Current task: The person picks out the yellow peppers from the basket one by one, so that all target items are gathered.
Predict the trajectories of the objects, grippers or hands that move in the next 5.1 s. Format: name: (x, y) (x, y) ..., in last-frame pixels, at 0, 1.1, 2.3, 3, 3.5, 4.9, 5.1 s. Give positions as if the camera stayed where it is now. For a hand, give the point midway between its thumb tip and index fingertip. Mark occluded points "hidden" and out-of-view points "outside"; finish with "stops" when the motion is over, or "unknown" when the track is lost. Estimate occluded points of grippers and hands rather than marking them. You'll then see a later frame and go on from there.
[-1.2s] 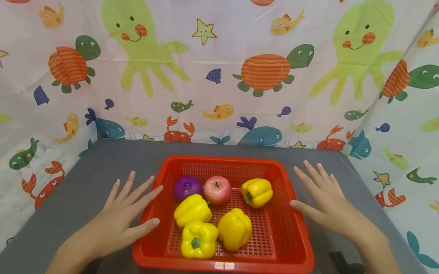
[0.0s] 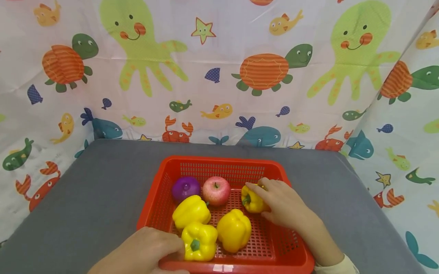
yellow bell pepper: (254, 198) (258, 207) (273, 191) (302, 175) (305, 171) (296, 181) (296, 181)
right hand: (254, 200) (256, 207) (273, 192) (303, 177) (308, 173) (295, 182) (295, 181)

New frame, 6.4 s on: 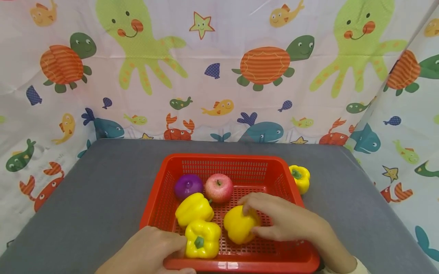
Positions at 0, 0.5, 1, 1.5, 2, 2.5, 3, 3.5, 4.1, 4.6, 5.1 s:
yellow bell pepper: (241, 225) (261, 217) (260, 219) (256, 218) (265, 208) (280, 199) (298, 187) (316, 176) (329, 171) (332, 173) (329, 177)
right hand: (248, 222) (251, 217) (256, 223) (254, 222) (259, 210) (273, 201) (292, 188) (311, 176) (324, 169) (327, 170) (323, 174)

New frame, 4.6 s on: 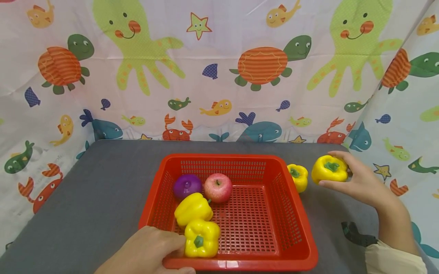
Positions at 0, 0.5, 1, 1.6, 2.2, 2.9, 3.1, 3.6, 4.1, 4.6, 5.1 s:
yellow bell pepper: (329, 171) (326, 176) (322, 179) (322, 181) stops
right hand: (324, 168) (321, 173) (317, 176) (316, 178) (315, 178) (258, 186) (226, 215) (201, 249) (203, 251) (205, 248) (209, 244)

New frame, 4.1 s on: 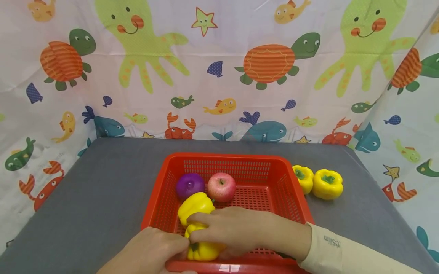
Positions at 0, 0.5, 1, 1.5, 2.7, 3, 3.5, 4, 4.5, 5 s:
yellow bell pepper: (204, 241) (206, 241) (209, 238) (212, 235) (228, 228) (239, 228) (262, 213) (296, 205) (332, 204) (334, 210)
right hand: (206, 254) (208, 251) (213, 247) (216, 246) (234, 240) (244, 240) (269, 224) (298, 215) (330, 210) (332, 215)

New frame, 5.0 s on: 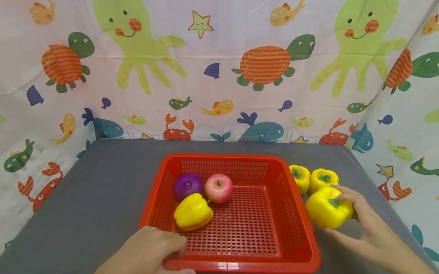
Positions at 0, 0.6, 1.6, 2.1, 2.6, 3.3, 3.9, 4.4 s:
yellow bell pepper: (329, 208) (316, 211) (303, 203) stops
yellow bell pepper: (193, 212) (193, 212) (193, 212) (193, 212) (193, 212) (193, 214) (201, 227) (207, 234)
right hand: (328, 214) (313, 214) (313, 210) (270, 195) (219, 205) (198, 217) (204, 235) (204, 232)

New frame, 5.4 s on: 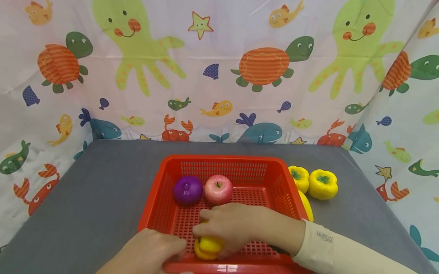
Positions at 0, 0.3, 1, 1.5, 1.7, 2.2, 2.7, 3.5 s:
yellow bell pepper: (210, 243) (211, 240) (228, 230) (245, 227) (252, 226) (274, 218) (298, 211) hidden
right hand: (210, 248) (214, 242) (229, 235) (250, 233) (258, 235) (281, 229) (304, 221) unknown

